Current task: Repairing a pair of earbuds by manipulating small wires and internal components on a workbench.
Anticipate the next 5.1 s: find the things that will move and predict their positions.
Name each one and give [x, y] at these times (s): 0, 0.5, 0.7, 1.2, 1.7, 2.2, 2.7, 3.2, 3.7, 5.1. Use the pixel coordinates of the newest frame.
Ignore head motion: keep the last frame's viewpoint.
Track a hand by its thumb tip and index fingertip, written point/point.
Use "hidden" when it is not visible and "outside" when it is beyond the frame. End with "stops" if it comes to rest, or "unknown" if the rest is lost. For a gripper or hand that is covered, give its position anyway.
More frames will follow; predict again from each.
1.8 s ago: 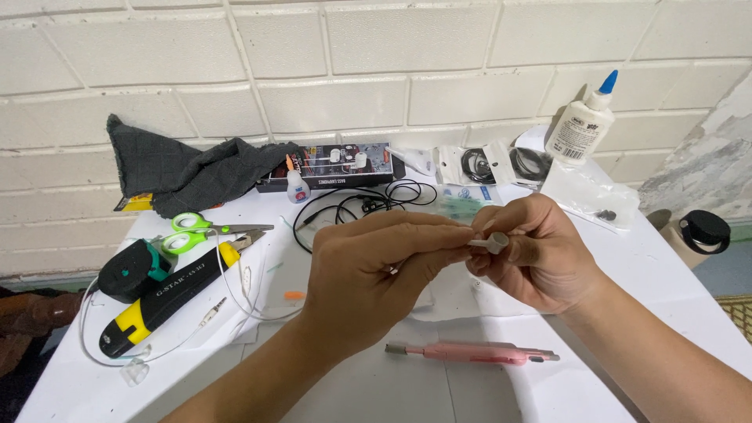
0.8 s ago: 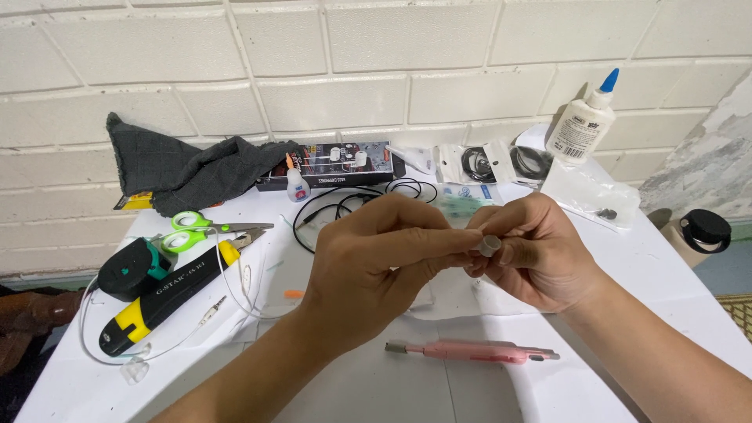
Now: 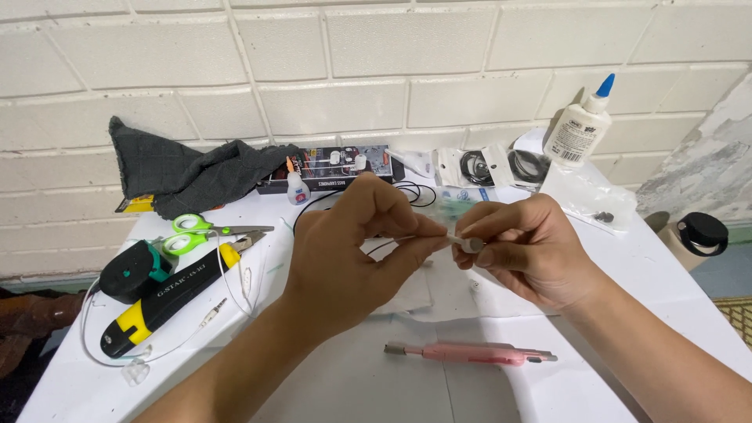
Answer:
white wired earbuds: [465, 243] [445, 233] stops
left hand: [441, 240]/[402, 227] [424, 238]/[390, 242] [423, 241]/[389, 244] [428, 266]/[410, 206] [412, 231]/[413, 232] [405, 228]/[390, 222] [414, 231]/[415, 227] [412, 228]/[410, 225] [414, 233]/[407, 236] [402, 234]/[414, 222]
right hand: [477, 262]/[467, 239] [455, 240]/[445, 220] [450, 241]/[439, 221] [455, 235]/[446, 213] [453, 237]/[445, 214] [450, 239]/[441, 218] [451, 236]/[442, 216] [452, 235]/[442, 215] [451, 237]/[439, 218] [454, 240]/[445, 216]

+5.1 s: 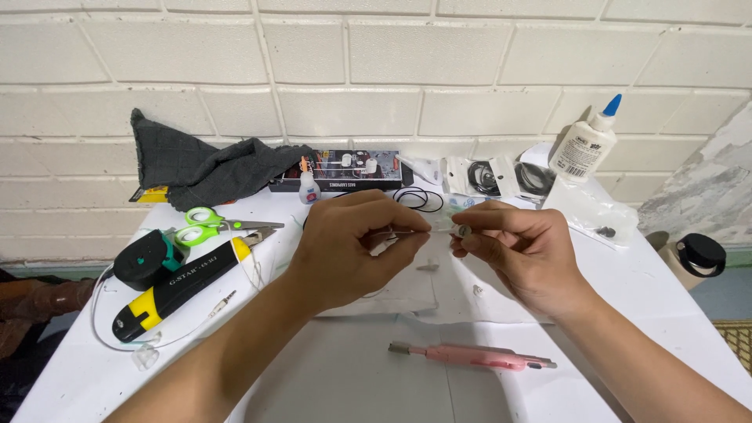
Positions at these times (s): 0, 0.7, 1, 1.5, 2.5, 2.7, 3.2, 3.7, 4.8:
white wired earbuds: [455, 231] [452, 234] [453, 234] [452, 235] [452, 236] [451, 236] [449, 239] [437, 249] [430, 250]
left hand: [415, 234]/[427, 222] [416, 239]/[423, 226] [417, 238]/[423, 227] [420, 235]/[425, 236] [422, 239]/[431, 234] [423, 240]/[431, 239] [424, 246]/[430, 243] [421, 259]/[423, 259] [480, 364]/[468, 348]
right hand: [463, 244]/[455, 220] [460, 247]/[454, 223] [461, 246]/[454, 223] [460, 249]/[452, 224] [459, 250]/[451, 226] [458, 249]/[450, 225] [453, 250]/[445, 224] [449, 240]/[442, 235] [439, 231]/[435, 235]

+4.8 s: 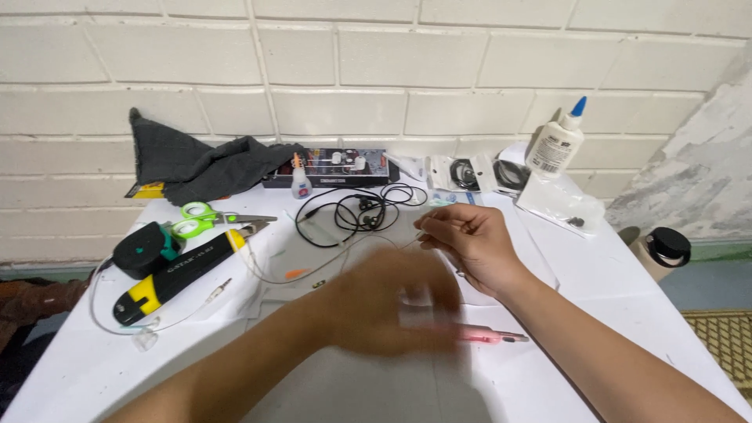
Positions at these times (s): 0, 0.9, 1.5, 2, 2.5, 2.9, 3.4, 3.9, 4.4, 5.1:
white wired earbuds: [417, 241] [420, 233] [415, 228] [417, 241] [424, 237] [430, 237] [430, 228] [406, 266] [410, 246] [417, 227]
left hand: [462, 334]/[451, 323] [450, 271]/[476, 266] [419, 220]/[432, 213] [531, 357]/[540, 288] [475, 394]/[438, 378] [457, 399]/[474, 364] [346, 169]/[353, 167] [410, 224]/[426, 220] [413, 223]/[413, 218] [405, 232]/[413, 219]
right hand: [426, 223]/[421, 228] [433, 230]/[426, 227] [426, 234]/[414, 228] [424, 222]/[416, 233] [436, 213]/[426, 223] [445, 213]/[436, 223] [440, 216]/[427, 224] [424, 235]/[411, 239] [420, 235]/[409, 231] [426, 229]/[419, 220]

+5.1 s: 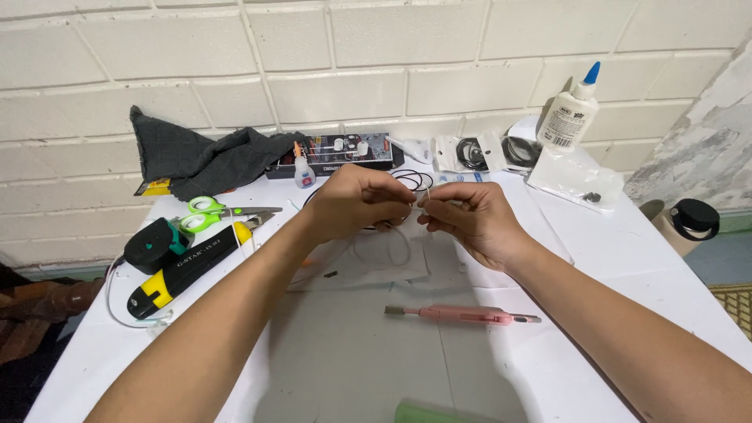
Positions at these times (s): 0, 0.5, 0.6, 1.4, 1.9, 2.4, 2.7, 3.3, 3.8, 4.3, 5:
white wired earbuds: [419, 206] [411, 209] [411, 209] [414, 207] [415, 226] [415, 201] [414, 200] [413, 204] [418, 198] [426, 192] [426, 192]
left hand: [407, 211]/[415, 198] [401, 202]/[413, 190] [403, 200]/[415, 188] [424, 198]/[418, 197] [426, 203]/[412, 208] [409, 199]/[414, 196] [415, 198]/[420, 196] [409, 184]/[421, 184] [422, 205]/[409, 180] [420, 193]/[401, 180] [425, 195]/[417, 187]
right hand: [428, 207]/[422, 198] [423, 221]/[415, 211] [422, 219]/[414, 210] [423, 214]/[413, 206] [422, 218]/[410, 211] [423, 208]/[416, 197] [421, 211]/[414, 198] [424, 207]/[417, 199] [424, 205]/[418, 195] [431, 200]/[428, 184] [432, 196]/[429, 185]

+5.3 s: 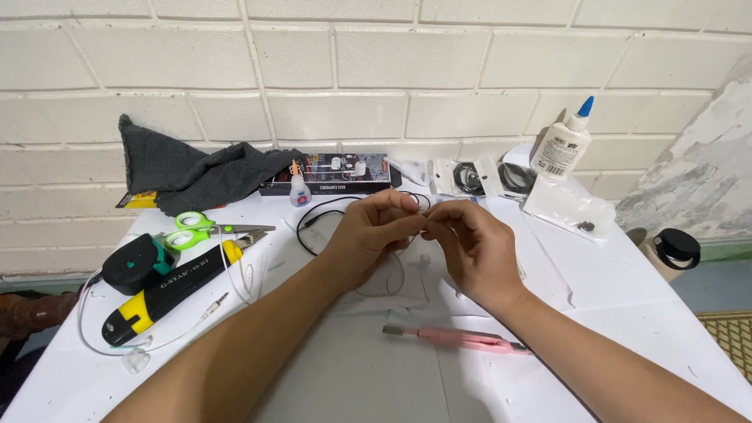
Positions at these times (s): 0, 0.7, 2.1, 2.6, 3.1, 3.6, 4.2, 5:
left hand: [421, 222]/[416, 211] [424, 221]/[424, 213] [422, 217]/[424, 214] [423, 219]/[422, 216] [435, 225]/[434, 217] [432, 224]/[432, 217] [427, 222]/[426, 215] [425, 216]/[426, 215]
right hand: [434, 223]/[428, 219] [436, 222]/[432, 209] [431, 226]/[429, 216] [433, 225]/[427, 217] [440, 218]/[440, 209] [441, 217]/[443, 207] [437, 219]/[433, 211] [440, 217]/[434, 215]

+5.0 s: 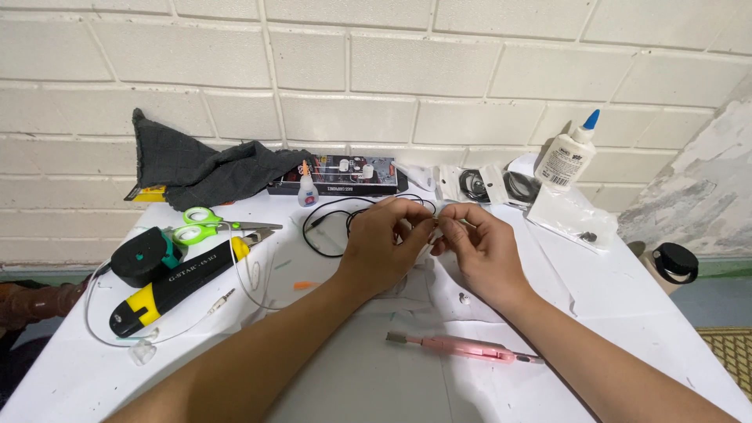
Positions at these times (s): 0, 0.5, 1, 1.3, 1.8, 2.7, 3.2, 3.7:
white wired earbuds: [434, 235] [432, 233] [433, 234] [428, 227] [426, 229] [448, 231] [469, 238] [471, 238]
left hand: [430, 220]/[431, 219] [427, 220]/[432, 212] [430, 221]/[435, 212] [423, 212]/[423, 207] [428, 210]/[424, 209] [436, 221]/[440, 213] [455, 228]/[465, 220] [459, 223]/[469, 222]
right hand: [445, 221]/[439, 220] [440, 219]/[434, 218] [439, 218]/[433, 219] [434, 226]/[431, 214] [432, 228]/[433, 217] [451, 230]/[440, 224] [477, 237]/[453, 226] [480, 235]/[463, 233]

